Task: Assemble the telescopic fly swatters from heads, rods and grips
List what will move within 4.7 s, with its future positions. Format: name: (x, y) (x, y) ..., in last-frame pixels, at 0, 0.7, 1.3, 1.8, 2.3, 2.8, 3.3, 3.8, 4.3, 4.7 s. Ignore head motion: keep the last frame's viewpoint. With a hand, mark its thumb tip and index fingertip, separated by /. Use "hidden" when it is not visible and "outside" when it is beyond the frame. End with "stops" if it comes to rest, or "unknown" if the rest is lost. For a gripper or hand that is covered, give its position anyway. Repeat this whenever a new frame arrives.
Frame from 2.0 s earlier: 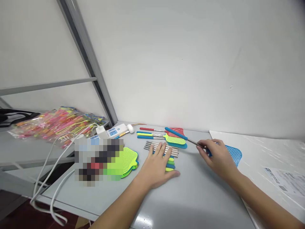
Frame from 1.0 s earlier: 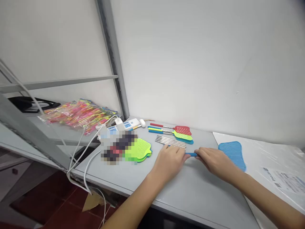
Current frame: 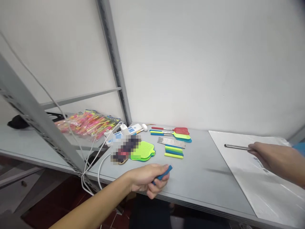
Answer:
blue swatter head: (300, 149) (233, 148) (232, 149) (231, 151) (207, 159) (205, 163) (216, 158) (203, 139) (203, 141) (229, 121)
blue handle grip: (163, 175) (176, 158) (176, 154) stops
telescopic metal rod: (243, 148) (198, 163) (195, 163) (193, 162) (179, 172) (165, 175) (170, 164) (170, 162) (159, 163) (154, 159)
left hand: (174, 165)/(167, 179) (168, 158)/(172, 159) (172, 154)/(173, 154) (191, 168)/(189, 161) (169, 177)/(171, 181) (181, 175)/(183, 177) (188, 163)/(190, 162) (183, 156)/(183, 161) (183, 150)/(184, 154) (169, 145)/(168, 153)
right hand: (242, 156)/(244, 154) (204, 160)/(202, 161) (200, 162)/(200, 161) (203, 162)/(194, 158) (209, 167)/(199, 162) (203, 174)/(196, 169) (204, 161)/(192, 153) (199, 149)/(189, 143) (194, 148)/(186, 144) (227, 126)/(221, 120)

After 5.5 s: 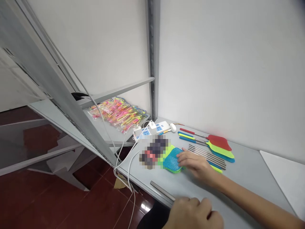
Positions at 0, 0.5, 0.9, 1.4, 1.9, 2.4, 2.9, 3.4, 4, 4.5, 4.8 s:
telescopic metal rod: (169, 196) (176, 185) (215, 196) (217, 159) hidden hidden hidden hidden hidden hidden hidden
lime green swatter head: (221, 151) (221, 151) (221, 151) (221, 151) (221, 151) (221, 151) (213, 145) (217, 149) (233, 149) (300, 198) outside
lime green handle grip: (186, 135) (186, 135) (186, 135) (186, 135) (186, 135) (186, 135) (186, 135) (186, 135) (194, 135) (221, 155) (242, 200)
telescopic metal rod: (201, 142) (201, 142) (201, 142) (201, 142) (201, 142) (201, 142) (200, 139) (200, 140) (208, 140) (242, 167) (258, 208)
left hand: (217, 217)/(208, 220) (215, 203)/(217, 203) outside (207, 152)/(206, 155) (226, 161)/(222, 152) (222, 163)/(209, 148) (224, 163)/(212, 149) (227, 165)/(213, 150) (225, 165)/(213, 151) (224, 159)/(218, 146) (248, 206)/(236, 205)
right hand: (186, 163)/(180, 168) (184, 171)/(174, 164) (211, 200)/(200, 191) (236, 168)/(232, 167) (217, 149)/(212, 149) (214, 149)/(207, 149) (209, 140)/(206, 141) (206, 141)/(205, 140) (216, 141)/(216, 141) (264, 176)/(266, 178) (271, 221)/(276, 223)

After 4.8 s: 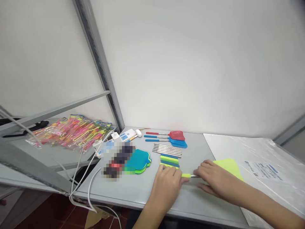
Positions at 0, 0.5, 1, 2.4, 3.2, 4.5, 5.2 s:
lime green swatter head: (228, 172) (280, 228) outside (258, 138) (245, 171) (245, 172) outside
lime green handle grip: (183, 175) (203, 219) outside (166, 199) (171, 175) stops
telescopic metal rod: (195, 176) (214, 209) outside (218, 151) (206, 183) (206, 181) outside
left hand: (186, 177)/(180, 180) (201, 224)/outside outside (170, 175)/(171, 188) (165, 173)/(168, 172) (173, 177)/(171, 176) outside/(176, 218)
right hand: (199, 181)/(201, 181) (211, 214)/(216, 220) outside (222, 147)/(221, 150) (210, 176)/(210, 176) (208, 174)/(209, 177) outside

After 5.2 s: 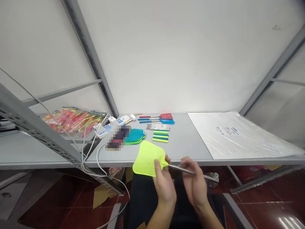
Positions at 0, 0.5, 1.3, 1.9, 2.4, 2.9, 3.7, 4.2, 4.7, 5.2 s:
lime green swatter head: (150, 159) (135, 163) (155, 163) (155, 159) (138, 155) (134, 137) stops
telescopic metal rod: (186, 170) (175, 183) (187, 192) (186, 175) (163, 157) (162, 147) (159, 134) (182, 135) (161, 121) hidden
left hand: (156, 161)/(163, 156) (143, 168)/(151, 161) (167, 171)/(173, 167) (160, 165)/(161, 163) (141, 159)/(148, 156) (130, 160)/(139, 156) (134, 144)/(139, 144) (159, 139)/(161, 138) (158, 114)/(159, 118) (171, 132)/(171, 133)
right hand: (195, 163)/(185, 167) (176, 190)/(172, 184) (172, 186)/(176, 199) (176, 170)/(174, 173) (151, 161)/(145, 159) (147, 134)/(141, 134) (148, 139)/(148, 138) (174, 137)/(179, 142) (165, 119)/(165, 121) (152, 122)/(151, 124)

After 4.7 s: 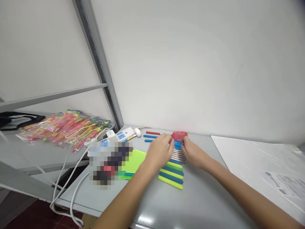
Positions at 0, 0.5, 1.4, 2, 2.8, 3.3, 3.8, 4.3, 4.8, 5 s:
blue swatter head with metal rod: (178, 144) (178, 144) (178, 144) (171, 138) (220, 156) outside outside outside (256, 184) (236, 162)
blue handle grip: (151, 136) (151, 136) (151, 136) (150, 136) (184, 146) (210, 226) outside (168, 214) (174, 193) (173, 187)
left hand: (173, 140)/(175, 145) (193, 172)/(190, 171) (196, 171)/(182, 150) (193, 168)/(181, 152) (190, 166)/(182, 151) outside/(200, 223) outside (172, 202)/(175, 197) (167, 192)/(169, 193) (164, 184)/(166, 185)
right hand: (183, 144)/(182, 148) (163, 143)/(161, 145) (170, 145)/(171, 151) (168, 141)/(168, 142) (204, 154)/(202, 155) outside outside (241, 225)/(242, 227) (218, 191)/(215, 191) (205, 171)/(203, 171)

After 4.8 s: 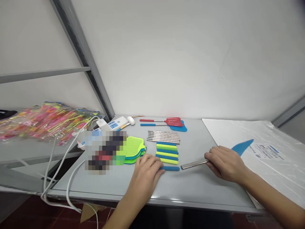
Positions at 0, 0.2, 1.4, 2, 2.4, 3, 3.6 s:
blue swatter head with metal rod: (238, 150) (223, 135) (230, 140) (224, 147) (224, 145) (219, 152) (218, 153)
blue handle grip: (169, 168) (168, 164) (165, 181) (165, 181) (148, 199) hidden hidden
left hand: (163, 169)/(165, 169) (160, 163)/(162, 163) (194, 143)/(178, 140) (181, 142)/(174, 151) (158, 193)/(155, 177) (118, 226)/outside (112, 227)/(113, 227)
right hand: (208, 160)/(205, 161) (196, 147)/(195, 147) (200, 139)/(197, 138) (188, 169)/(188, 163) (190, 163)/(190, 159) (187, 171)/(185, 166) (187, 173)/(185, 168)

